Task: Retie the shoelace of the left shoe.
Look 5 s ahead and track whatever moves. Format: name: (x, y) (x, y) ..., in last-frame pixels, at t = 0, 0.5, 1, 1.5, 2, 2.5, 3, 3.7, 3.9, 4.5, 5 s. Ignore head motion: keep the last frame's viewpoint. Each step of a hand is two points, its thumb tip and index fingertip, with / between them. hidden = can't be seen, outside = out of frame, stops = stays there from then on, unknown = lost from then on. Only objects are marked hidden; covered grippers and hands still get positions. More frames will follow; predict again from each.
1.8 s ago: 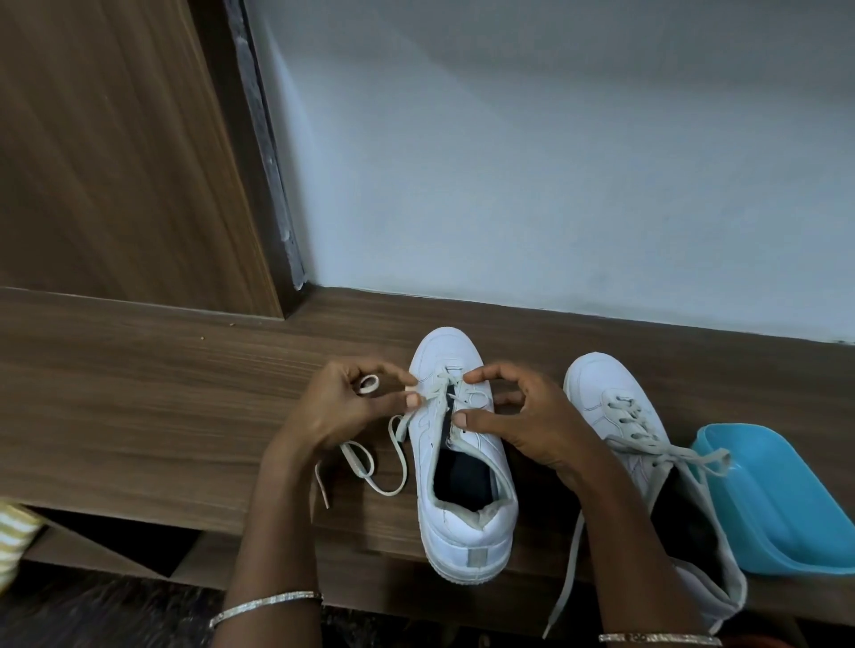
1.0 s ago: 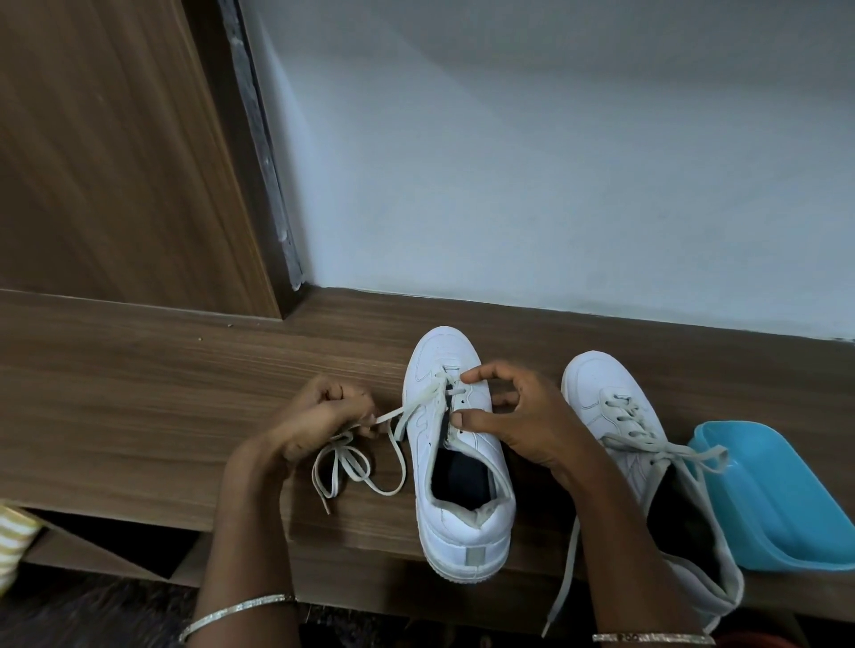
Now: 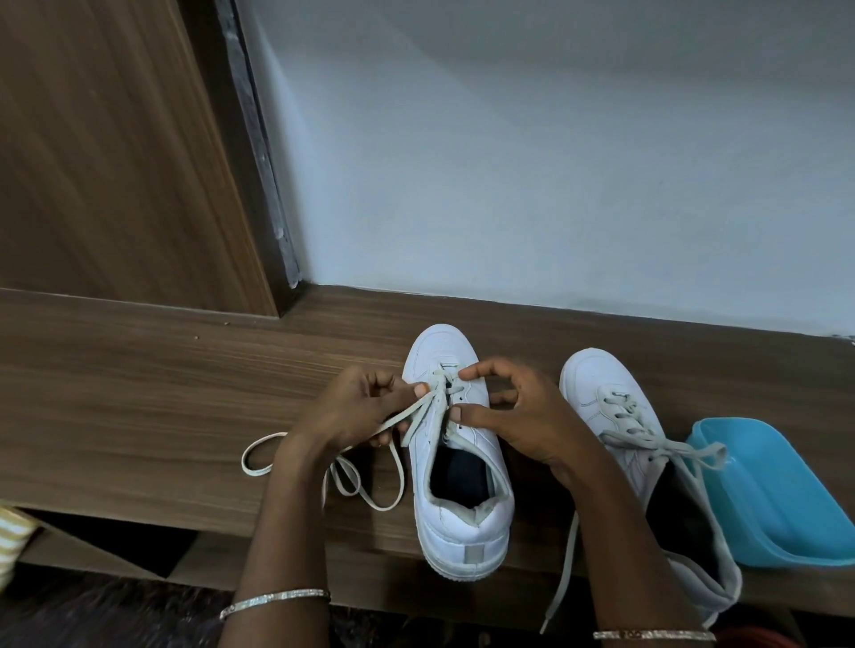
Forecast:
white shoelace: (398, 425) (397, 424) (388, 428) (408, 413) (436, 382) (442, 389) (436, 381) (449, 380) (454, 379) (435, 379) (432, 383)
left hand: (429, 384)/(418, 412) (412, 365)/(413, 373) (415, 360)/(436, 328) (417, 352)/(428, 342) (379, 364)/(387, 381) (407, 325)/(419, 316) (423, 351)/(433, 353) (461, 378)/(476, 356) (466, 370)/(474, 361) (451, 376)/(449, 374) (454, 381)/(449, 386)
right hand: (447, 414)/(459, 376) (463, 371)/(464, 363) (401, 383)/(413, 363) (446, 347)/(437, 365) (606, 318)/(599, 342) (523, 338)/(509, 357) (481, 345)/(473, 374) (466, 373)/(476, 377) (478, 357)/(480, 367) (442, 449)/(457, 376) (477, 404)/(469, 399)

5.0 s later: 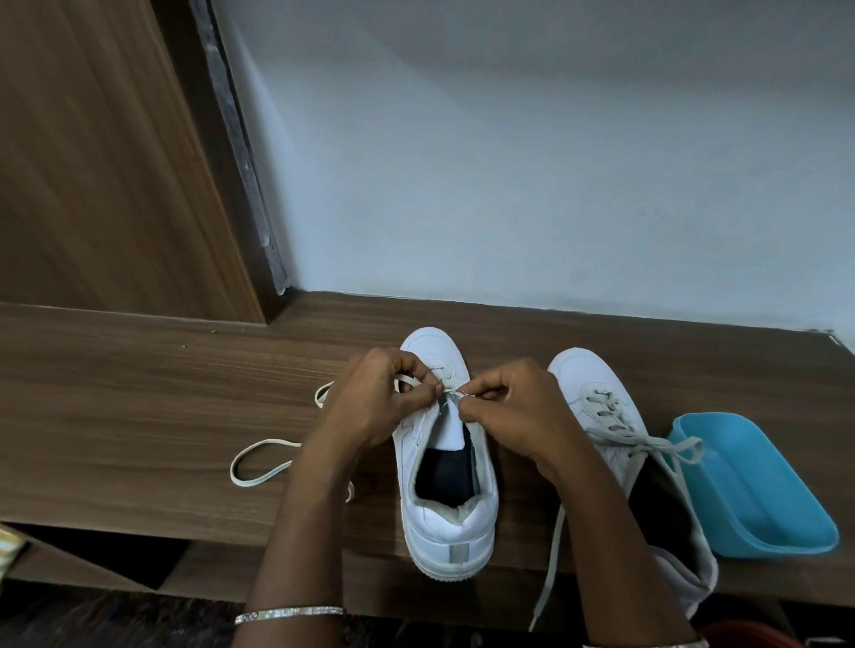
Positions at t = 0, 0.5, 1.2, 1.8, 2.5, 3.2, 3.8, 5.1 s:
white shoelace: (417, 387) (426, 390) (435, 393) (465, 392) (456, 398) (480, 393) (462, 388) (451, 395)
left hand: (438, 385)/(433, 390) (437, 395)/(436, 399) (450, 395)/(443, 398) (453, 401)/(459, 370) (447, 402)/(456, 376) (453, 421)/(434, 356) (449, 432)/(427, 353) (411, 383)/(396, 385)
right hand: (460, 407)/(453, 402) (471, 410)/(456, 406) (460, 392)/(454, 395) (574, 338)/(568, 340) (466, 400)/(450, 390) (623, 337)/(631, 362) (503, 362)/(493, 378) (495, 354)/(505, 359)

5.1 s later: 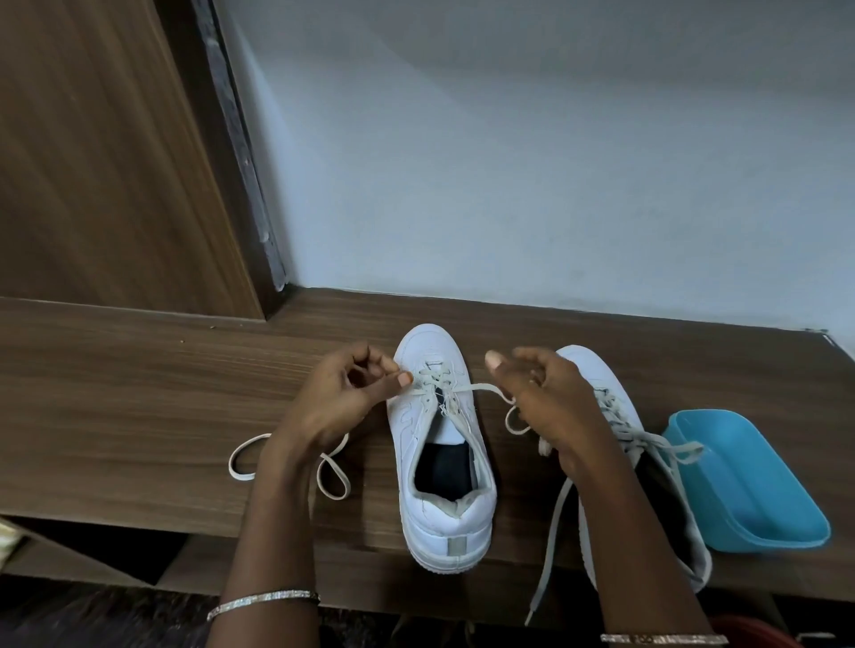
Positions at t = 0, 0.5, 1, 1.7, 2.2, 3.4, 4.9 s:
white shoelace: (450, 390) (462, 395) (430, 389) (429, 395) (428, 396) (407, 405) (363, 425)
left hand: (410, 378)/(396, 380) (446, 425)/(423, 401) (408, 422)/(409, 413) (407, 422)/(409, 412) (409, 418)/(414, 410) (418, 410)/(412, 393) (339, 325)/(320, 357)
right hand: (495, 349)/(504, 355) (511, 345)/(504, 331) (446, 377)/(438, 363) (449, 397)/(442, 396) (440, 390)/(434, 393) (430, 419)/(453, 363) (427, 428)/(445, 366)

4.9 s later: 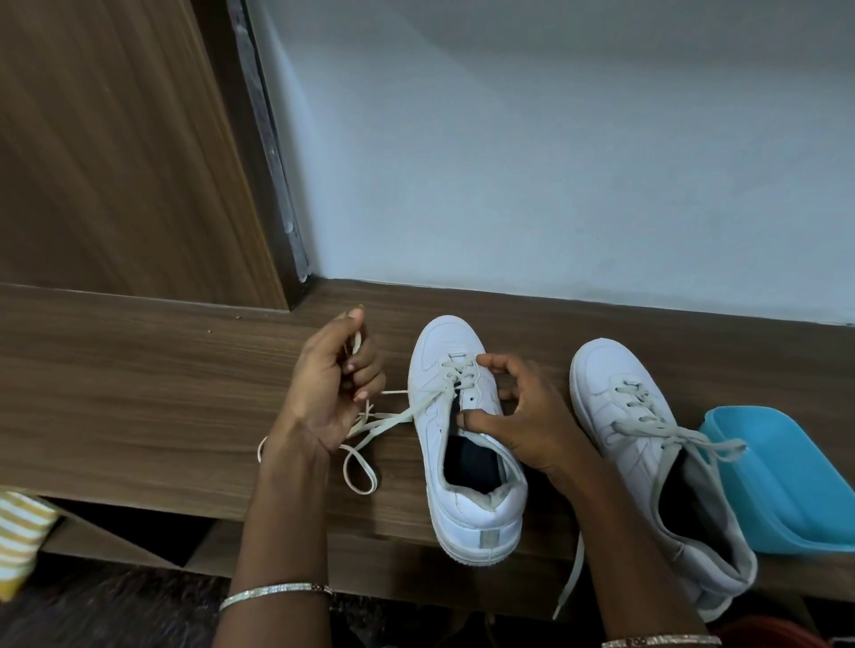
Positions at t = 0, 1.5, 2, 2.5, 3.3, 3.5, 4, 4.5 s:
white shoelace: (391, 415) (385, 412) (418, 389) (454, 372) (470, 372) (456, 370) (452, 375) (464, 371)
left hand: (367, 315)/(349, 347) (378, 322)/(405, 312) (420, 350)/(426, 332) (383, 357)/(390, 370) (473, 340)/(481, 344) (387, 324)/(401, 333) (398, 347)/(409, 294) (482, 359)/(482, 359)
right hand: (454, 419)/(472, 357) (435, 364)/(438, 368) (450, 340)/(439, 369) (600, 305)/(598, 328) (507, 323)/(514, 372) (557, 306)/(554, 344) (513, 345)/(507, 350) (490, 344)/(497, 360)

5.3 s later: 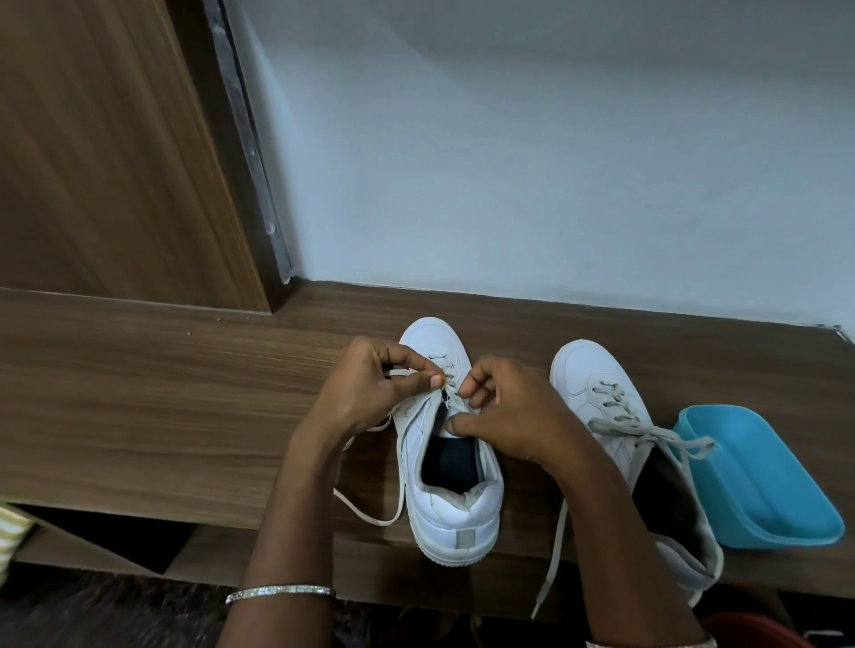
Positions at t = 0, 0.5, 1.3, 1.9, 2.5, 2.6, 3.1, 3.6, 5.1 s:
white shoelace: (421, 385) (423, 386) (437, 386) (463, 389) (447, 392) (444, 392) (471, 389) (458, 392) (452, 391)
left hand: (441, 379)/(441, 372) (439, 393)/(439, 392) (456, 394)/(454, 392) (463, 422)/(461, 367) (451, 442)/(448, 361) (450, 441)/(447, 360) (454, 441)/(448, 360) (454, 440)/(448, 360) (439, 385)/(441, 385)
right hand: (445, 426)/(459, 396) (461, 412)/(468, 395) (470, 392)/(466, 393) (560, 340)/(555, 339) (463, 394)/(463, 391) (459, 393)/(460, 398) (620, 324)/(643, 346) (467, 391)/(475, 392) (468, 387)/(471, 401)

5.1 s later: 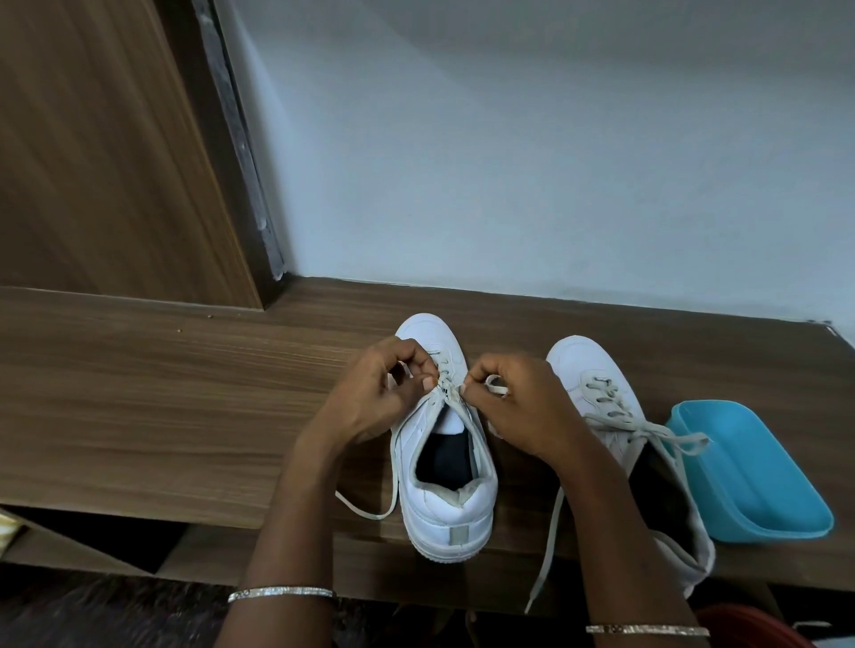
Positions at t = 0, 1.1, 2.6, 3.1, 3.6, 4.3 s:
white shoelace: (445, 387) (451, 395) (467, 386) (480, 380) (463, 388) (469, 399)
left hand: (432, 381)/(434, 381) (441, 411)/(428, 406) (445, 422)/(430, 402) (461, 371)/(452, 369) (464, 373)/(460, 384) (449, 413)/(417, 394)
right hand: (461, 383)/(464, 397) (467, 385)/(477, 417) (520, 329)/(514, 327) (512, 332)/(492, 324) (478, 389)/(473, 335) (484, 325)/(478, 323)

